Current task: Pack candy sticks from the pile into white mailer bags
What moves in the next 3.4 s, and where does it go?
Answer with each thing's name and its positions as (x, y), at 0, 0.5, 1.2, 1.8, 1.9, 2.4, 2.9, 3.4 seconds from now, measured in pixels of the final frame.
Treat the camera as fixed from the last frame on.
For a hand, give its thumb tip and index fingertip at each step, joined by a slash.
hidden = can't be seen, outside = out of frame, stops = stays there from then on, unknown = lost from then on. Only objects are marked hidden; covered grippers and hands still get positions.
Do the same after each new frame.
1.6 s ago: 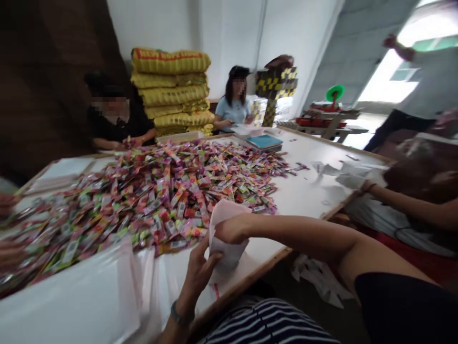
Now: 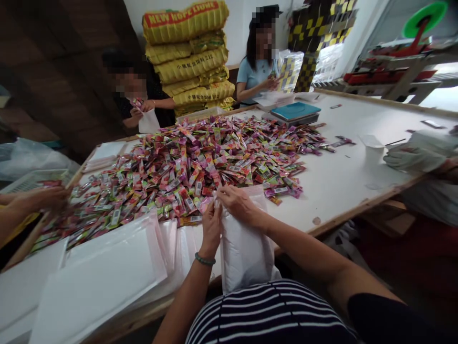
white bubble mailer bag: (245, 245) (242, 235) (239, 237) (244, 247) (245, 247) (246, 250) (241, 245) (240, 249)
left hand: (223, 203)/(224, 200) (218, 205)/(217, 201) (218, 208)/(216, 205) (219, 225)/(220, 225) (218, 228)/(224, 224) (215, 237)/(226, 228) (216, 234)/(215, 238) (225, 231)/(221, 240)
right hand: (222, 200)/(217, 199) (350, 198)/(348, 197) (289, 201)/(289, 200) (240, 218)/(246, 217) (245, 215)/(246, 214) (262, 229)/(259, 234) (262, 222)/(252, 221) (234, 233)/(230, 218)

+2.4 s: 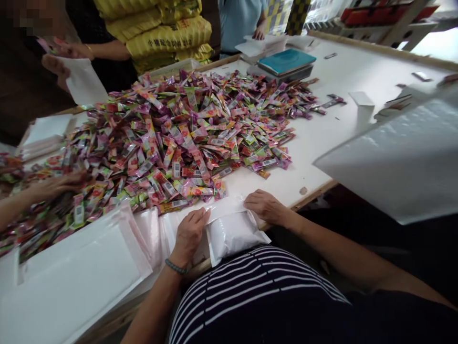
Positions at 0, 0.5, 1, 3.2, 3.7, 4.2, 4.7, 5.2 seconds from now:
left hand: (199, 223)/(211, 211) (200, 221)/(201, 223) (210, 218)/(206, 225) (211, 213)/(212, 216) (168, 266)/(174, 258) (206, 250)/(199, 235) (202, 244)/(207, 236) (201, 222)/(200, 218)
right hand: (248, 208)/(245, 212) (249, 201)/(238, 201) (219, 218)/(215, 201) (190, 72)/(185, 69) (162, 208)/(165, 200) (200, 234)/(199, 234) unknown

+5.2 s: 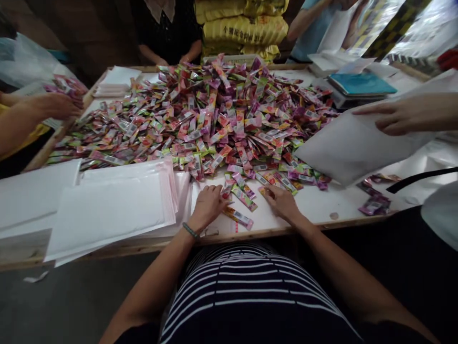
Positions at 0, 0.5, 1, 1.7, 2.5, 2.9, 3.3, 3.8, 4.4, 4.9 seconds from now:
bunch of wrapped candy sticks: (238, 217) (242, 214) (242, 217) (244, 218) (238, 218) (238, 218) (242, 214) (236, 209) (227, 207) (234, 203)
left hand: (225, 197)/(223, 194) (232, 214)/(232, 216) (240, 225)/(243, 208) (236, 218)/(236, 210) (213, 184)/(216, 174) (228, 188)/(234, 189) (234, 207)/(239, 205) (229, 216)/(236, 198) (160, 195)/(157, 194) (154, 212)/(161, 208)
right hand: (265, 192)/(263, 188) (249, 196)/(246, 187) (249, 209)/(243, 206) (258, 185)/(256, 183) (269, 192)/(266, 182) (281, 195)/(272, 191) (248, 193)/(240, 190) (243, 218)/(235, 198) (241, 213)/(228, 199) (244, 211)/(233, 197)

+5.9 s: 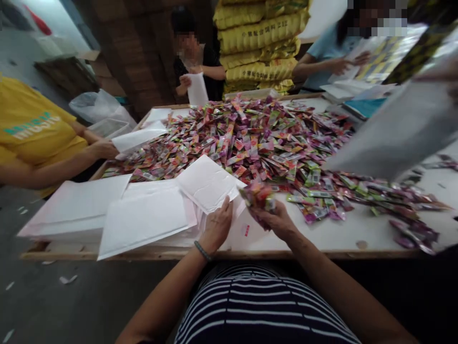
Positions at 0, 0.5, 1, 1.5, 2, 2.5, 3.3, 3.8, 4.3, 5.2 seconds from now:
white bubble mailer bag: (208, 183) (222, 179) (230, 193) (228, 184) (245, 179) (264, 178) (271, 198) (270, 181) (247, 213) (239, 231)
bunch of wrapped candy sticks: (258, 201) (259, 207) (258, 207) (256, 207) (256, 192) (267, 186) (271, 205) (258, 212) (248, 217) (239, 227)
left hand: (223, 215)/(232, 203) (243, 218)/(252, 198) (248, 225)/(257, 198) (243, 215)/(247, 193) (250, 203)/(245, 176) (269, 194)/(259, 160) (257, 199)/(268, 171) (257, 193)/(264, 167) (240, 232)/(246, 201) (232, 231)/(230, 212)

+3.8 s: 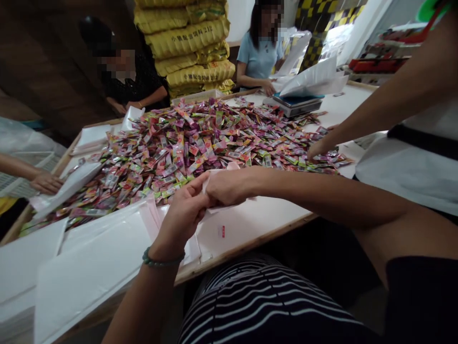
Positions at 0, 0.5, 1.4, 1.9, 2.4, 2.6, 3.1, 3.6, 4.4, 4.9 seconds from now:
white bubble mailer bag: (223, 186) (213, 224) (209, 246) (166, 245) (163, 246) (162, 247) (160, 254) (163, 254) (162, 255) (164, 251)
bunch of wrapped candy sticks: (223, 218) (216, 225) (211, 238) (187, 239) (182, 242) (180, 243) (179, 248) (181, 245) (182, 248) (184, 243)
bunch of wrapped candy sticks: hidden hidden (248, 212) (244, 212) (242, 215) (244, 213) (244, 212) (240, 230) (240, 230) (239, 226)
left hand: (212, 203)/(216, 174) (209, 247)/(210, 212) (199, 250)/(197, 228) (151, 246)/(157, 241) unknown
right hand: (208, 202)/(212, 210) (249, 192)/(252, 187) (263, 218)/(248, 210) (228, 188)/(226, 188) (241, 204)/(241, 205) (240, 207)/(238, 206) (238, 207)/(236, 208) (239, 205)/(234, 205) (232, 205)/(229, 203) (243, 211)/(238, 208)

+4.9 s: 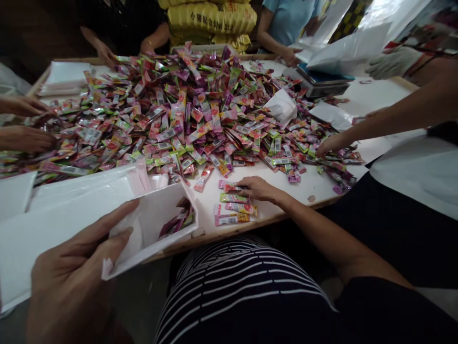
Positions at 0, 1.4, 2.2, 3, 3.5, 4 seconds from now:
white bubble mailer bag: (152, 226) hidden (145, 238) (160, 234) (201, 209) (235, 189)
bunch of wrapped candy sticks: (177, 220) hidden (161, 228) (173, 226) (201, 202) (224, 182)
right hand: (240, 191)/(235, 187) (250, 171)/(245, 171) (225, 171)/(231, 168) (226, 183)/(228, 184) (220, 178)/(221, 180) (238, 212)/(228, 202)

